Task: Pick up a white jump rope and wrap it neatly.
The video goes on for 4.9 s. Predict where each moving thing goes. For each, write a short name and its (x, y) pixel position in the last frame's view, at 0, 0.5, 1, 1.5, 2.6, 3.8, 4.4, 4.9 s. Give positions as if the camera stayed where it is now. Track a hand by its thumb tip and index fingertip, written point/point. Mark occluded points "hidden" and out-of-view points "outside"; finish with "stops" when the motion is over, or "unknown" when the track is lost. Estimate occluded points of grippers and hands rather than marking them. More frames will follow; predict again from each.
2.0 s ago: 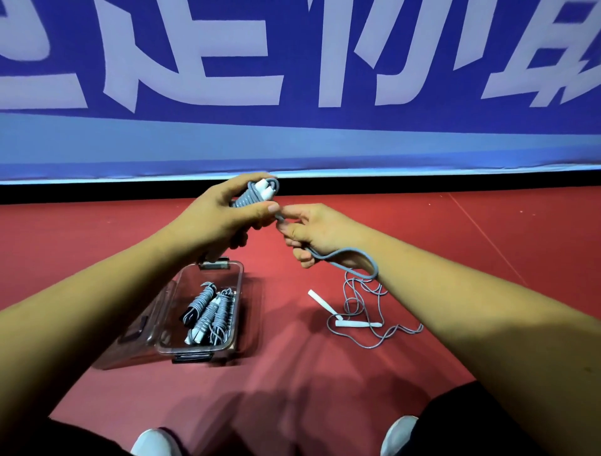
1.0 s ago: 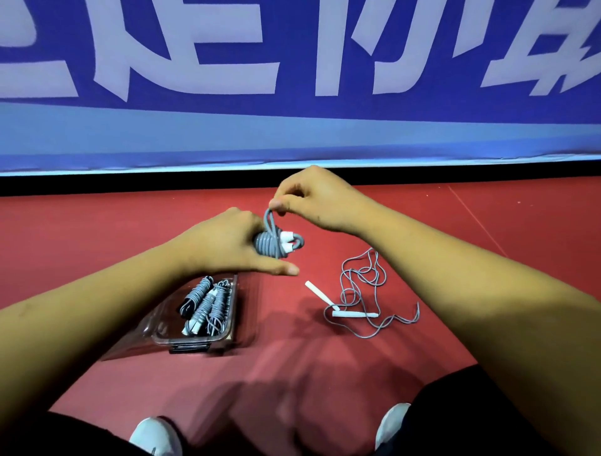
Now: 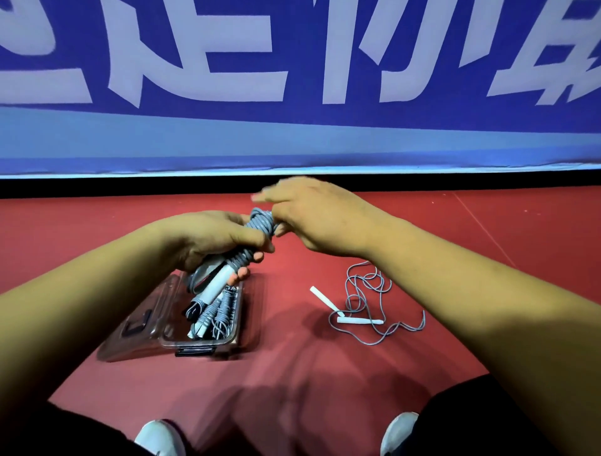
white-handled jump rope with gray cord: (240, 252) (259, 241) (253, 220) (252, 227) (244, 232) (257, 213) (265, 218) (275, 249)
left hand: (271, 254)/(270, 245) (259, 255)/(263, 239) (284, 238)/(270, 201) (280, 187)/(290, 179) (283, 167)/(304, 180) (277, 169)/(287, 162) (288, 200)/(281, 168) (302, 247)/(311, 230)
right hand: (292, 226)/(280, 225) (276, 215)/(288, 233) (282, 194)/(304, 202) (296, 172)/(272, 149) (291, 169)/(295, 178) (307, 144)/(288, 146) (298, 161)/(303, 165) (324, 156)/(315, 159)

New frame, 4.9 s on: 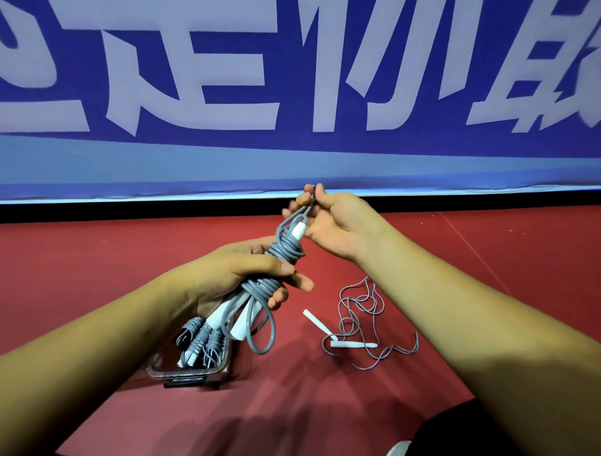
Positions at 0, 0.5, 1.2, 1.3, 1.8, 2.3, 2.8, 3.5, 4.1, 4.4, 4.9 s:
white-handled jump rope with gray cord: (267, 277) (231, 250) (232, 268) (226, 268) (232, 271) (209, 243) (215, 250) (244, 255) (215, 237) (248, 244) (242, 263)
left hand: (292, 277)/(301, 259) (256, 234)/(254, 237) (267, 275)/(258, 271) (252, 292)/(257, 277) (258, 284)/(254, 276) (238, 264)/(241, 249) (244, 258)/(245, 245) (261, 274)/(265, 266) (218, 265)/(217, 261) (252, 276)/(258, 267) (234, 297)/(242, 288)
right hand: (313, 188)/(304, 191) (316, 217)/(320, 236) (278, 243)/(273, 252) (299, 216)/(295, 231) (281, 279)/(269, 232) (310, 239)/(314, 253) (285, 255)/(279, 235) (260, 224)/(271, 227) (309, 229)/(309, 239) (278, 266)/(271, 213) (248, 300)/(231, 287)

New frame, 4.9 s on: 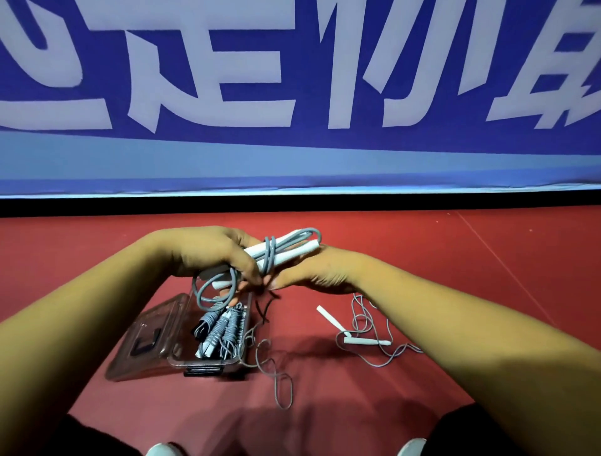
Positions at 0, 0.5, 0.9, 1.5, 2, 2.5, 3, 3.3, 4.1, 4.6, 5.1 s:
white-handled jump rope with gray cord: (264, 258) (222, 200) (195, 187) (174, 184) (250, 202) (240, 201) (244, 191) (202, 186) (213, 185) (215, 186) (274, 269)
left hand: (257, 290)/(266, 282) (240, 201)/(242, 202) (196, 166)/(201, 173) (174, 165)/(172, 173) (265, 194)/(259, 204) (264, 198)/(264, 200) (273, 194)/(275, 201) (225, 174)/(224, 182) (235, 163)/(226, 187) (238, 179)/(226, 200) (262, 292)/(254, 283)
right hand: (270, 293)/(252, 280) (313, 252)/(314, 258) (310, 312)/(308, 285) (270, 241)/(268, 258) (248, 246)/(246, 237) (263, 233)/(259, 250) (264, 233)/(261, 249) (254, 249)/(260, 275) (281, 244)/(291, 264) (276, 259)/(278, 267) (300, 239)/(301, 243)

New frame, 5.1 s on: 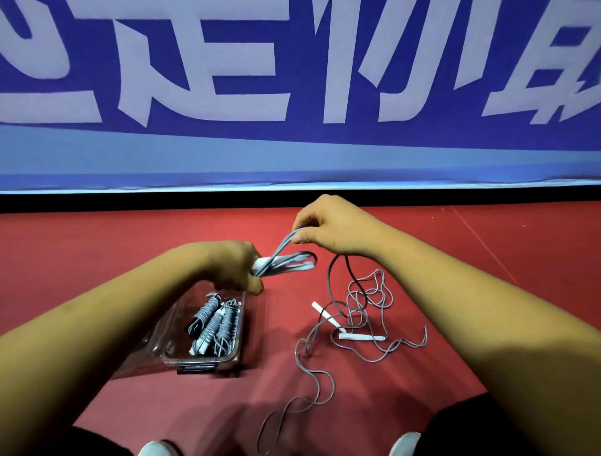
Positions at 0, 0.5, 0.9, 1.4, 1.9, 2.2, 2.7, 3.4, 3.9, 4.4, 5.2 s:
white-handled jump rope with gray cord: (267, 266) (269, 212) (226, 204) (276, 277) (270, 224) (247, 214) (269, 264) (272, 231) (246, 227) (279, 262) (239, 212)
left hand: (255, 289)/(246, 280) (284, 237)/(268, 236) (225, 223)/(221, 218) (270, 285)/(261, 274) (288, 242)/(282, 221) (251, 234)/(243, 220) (275, 287)/(248, 269) (286, 248)/(280, 233) (247, 238)/(246, 225) (296, 283)/(267, 273) (255, 224)/(243, 213)
right hand: (293, 236)/(294, 239) (299, 226)/(292, 235) (265, 254)/(262, 266) (280, 242)/(285, 243) (295, 241)/(286, 244) (273, 243)/(269, 260) (270, 239)/(279, 244) (286, 246)/(281, 251) (262, 259)/(279, 265) (281, 242)/(297, 238) (275, 244)/(276, 263)

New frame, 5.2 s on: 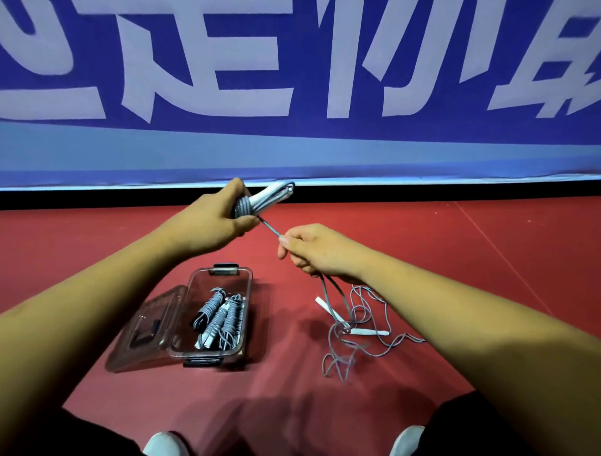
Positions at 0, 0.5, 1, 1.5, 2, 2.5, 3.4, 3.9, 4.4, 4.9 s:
white-handled jump rope with gray cord: (244, 206) (268, 250) (275, 227) (244, 226) (282, 249) (249, 208) (266, 223) (249, 228) (270, 247) (250, 209)
left hand: (260, 218)/(248, 207) (279, 270)/(256, 256) (297, 245)/(304, 211) (251, 240)/(247, 224) (299, 263)/(278, 258) (272, 219)/(267, 214) (294, 235)/(299, 200) (259, 233)/(257, 219) (297, 263)/(259, 259) (280, 218)/(285, 205)
right hand: (280, 238)/(281, 257) (270, 233)/(280, 241) (301, 235)/(295, 240) (265, 254)/(288, 262) (286, 230)/(299, 227) (282, 241)/(277, 260) (288, 232)/(281, 239) (271, 253)/(288, 259) (279, 239)/(296, 226) (280, 224)/(273, 233)

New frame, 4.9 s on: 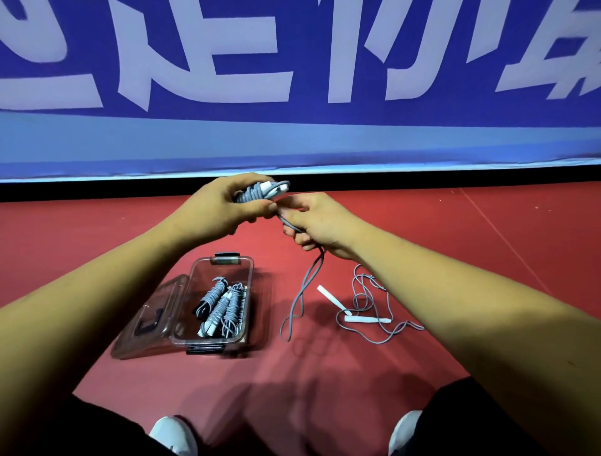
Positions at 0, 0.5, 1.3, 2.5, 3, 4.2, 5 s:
white-handled jump rope with gray cord: (246, 196) (263, 240) (242, 194) (249, 204) (255, 216) (255, 237) (264, 281)
left hand: (277, 204)/(281, 190) (269, 255)/(264, 245) (266, 204)/(260, 192) (283, 207)/(269, 192) (262, 231)/(252, 229) (274, 266)/(257, 266) (250, 298)/(250, 291)
right hand: (278, 210)/(270, 220) (272, 220)/(278, 220) (277, 220)/(264, 222) (280, 207)/(278, 222) (269, 232)/(290, 249) (280, 230)/(287, 248) (261, 260)/(265, 257)

